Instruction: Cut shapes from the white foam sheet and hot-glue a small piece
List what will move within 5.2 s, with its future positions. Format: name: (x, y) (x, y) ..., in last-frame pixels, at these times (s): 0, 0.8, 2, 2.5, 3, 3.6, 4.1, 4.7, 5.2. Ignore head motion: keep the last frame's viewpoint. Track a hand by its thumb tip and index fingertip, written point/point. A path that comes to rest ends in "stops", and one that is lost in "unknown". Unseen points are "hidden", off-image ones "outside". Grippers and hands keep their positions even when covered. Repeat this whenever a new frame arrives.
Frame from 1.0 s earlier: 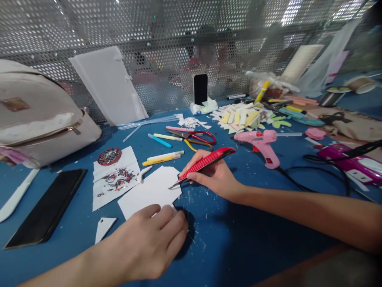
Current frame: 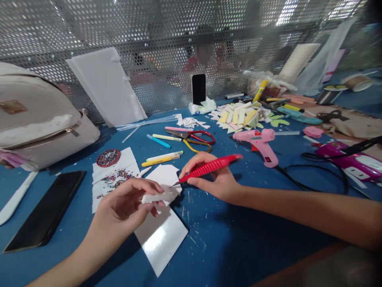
red utility knife: (208, 168) (220, 179) (189, 214) (184, 218) stops
white foam strip: (160, 196) (134, 187) (161, 202) (174, 207) (175, 207) (187, 208) (204, 223) (198, 215) (179, 217)
left hand: (154, 197)/(154, 195) (130, 187)/(129, 183) (154, 206)/(158, 203) (166, 208)/(171, 207) (168, 206)/(175, 207) (178, 205)/(180, 207) (175, 202)/(179, 206) (186, 211)/(187, 214) (186, 216)/(178, 216)
right hand: (186, 181)/(187, 175) (192, 176)/(191, 179) (182, 220)/(177, 191) (181, 211)/(182, 203) (183, 201)/(185, 197) (185, 210)/(189, 198) (183, 209)/(185, 205) (187, 196)/(193, 189) (185, 218)/(188, 207)

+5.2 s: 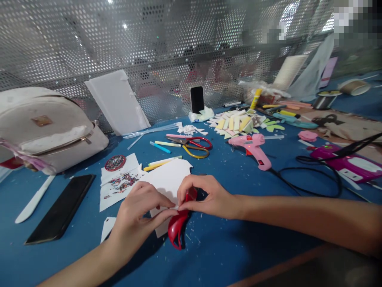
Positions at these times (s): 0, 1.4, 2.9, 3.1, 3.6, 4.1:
red utility knife: (181, 217) (181, 217) (181, 217) (181, 217) (180, 215) (226, 182)
white foam sheet: (167, 183) (167, 183) (167, 183) (167, 183) (167, 183) (160, 190)
white foam strip: (173, 210) (125, 232) (129, 220) stops
left hand: (179, 210)/(173, 210) (133, 209)/(136, 208) (119, 239)/(121, 205) (110, 242)/(116, 212) (139, 238)/(156, 228) (157, 240)/(173, 229)
right hand: (178, 212)/(182, 203) (181, 198)/(178, 198) (183, 126)/(177, 125) (177, 128)/(175, 127) (194, 201)/(184, 203) (201, 188)/(195, 182)

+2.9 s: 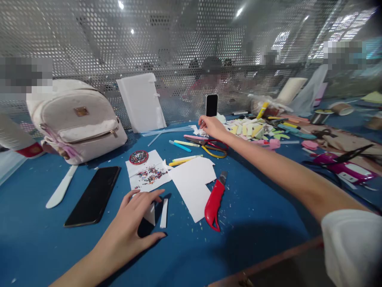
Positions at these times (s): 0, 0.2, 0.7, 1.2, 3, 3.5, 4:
red utility knife: (215, 201) (215, 201) (214, 204) (271, 172) (262, 220) (270, 227) (277, 234)
left hand: (159, 224)/(162, 193) (158, 224)/(162, 197) (191, 218)/(198, 213) (203, 223)/(211, 215) (211, 216)/(217, 207) stops
right hand: (204, 129)/(199, 127) (200, 129)/(198, 128) (226, 193)/(216, 195) (241, 179)/(240, 172) (236, 203)/(232, 209) (245, 210)/(239, 215) (250, 216)/(242, 221)

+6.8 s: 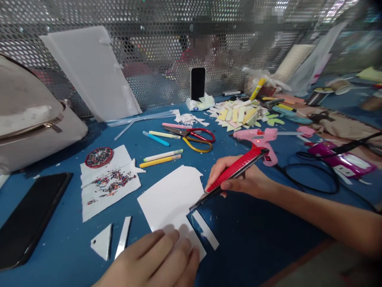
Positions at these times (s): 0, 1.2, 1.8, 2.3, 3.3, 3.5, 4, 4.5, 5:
red utility knife: (232, 173) (232, 253) (232, 253) (232, 253) (232, 253) (232, 253) (235, 238) hidden outside
white foam sheet: (172, 206) outside outside outside outside outside (158, 255) (166, 225) (165, 211)
white foam strip: (205, 230) (165, 202) (149, 206) (155, 211) (131, 242) (131, 240) (132, 235) stops
left hand: (190, 265)/(201, 251) (173, 230)/(160, 215) (149, 232)/(143, 222) (164, 231)/(153, 216) (142, 226)/(136, 221) (136, 223)/(133, 214) outside outside/(194, 274) (177, 280)/(190, 265)
right hand: (220, 188)/(214, 183) (167, 230)/(173, 218) (160, 204)/(179, 210) (156, 207)/(171, 195) (187, 117)/(190, 111) (189, 128)/(185, 125) (211, 195)/(206, 194) (232, 253)/(240, 251) (221, 258)/(206, 265)

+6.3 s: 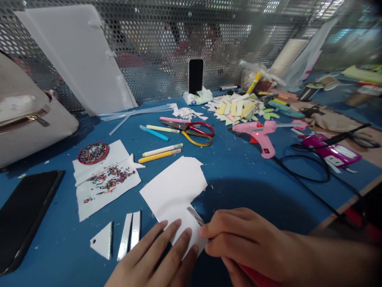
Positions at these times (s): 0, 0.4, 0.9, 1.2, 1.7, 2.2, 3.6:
red utility knife: (254, 275) outside outside outside (228, 273) hidden hidden
white foam sheet: (175, 197) (175, 200) (176, 207) (176, 210) (175, 210) (174, 210) (184, 224)
left hand: (182, 269)/(196, 249) (178, 262)/(196, 246) (175, 279)/(196, 249) (177, 278)/(197, 248) (176, 281)/(196, 247) (176, 275)/(196, 248) (191, 113)/(186, 112)
right hand: (216, 255)/(209, 255) (224, 253)/(215, 265) outside outside outside unknown

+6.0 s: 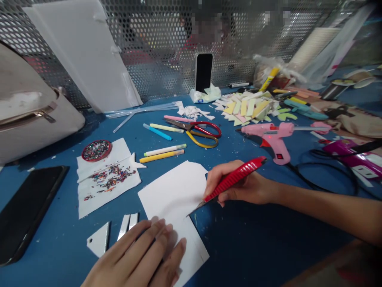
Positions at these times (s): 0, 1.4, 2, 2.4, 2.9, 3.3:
red utility knife: (233, 179) (240, 177) stops
white foam sheet: hidden (178, 192) (176, 189) (178, 216) stops
white foam strip: hidden (208, 262) (204, 258) (193, 243) (135, 228) (142, 244)
right hand: (217, 201)/(208, 196) (218, 196)/(210, 186) (217, 195)/(209, 186) (217, 195)/(209, 186) (216, 194)/(209, 186) (217, 192)/(211, 186)

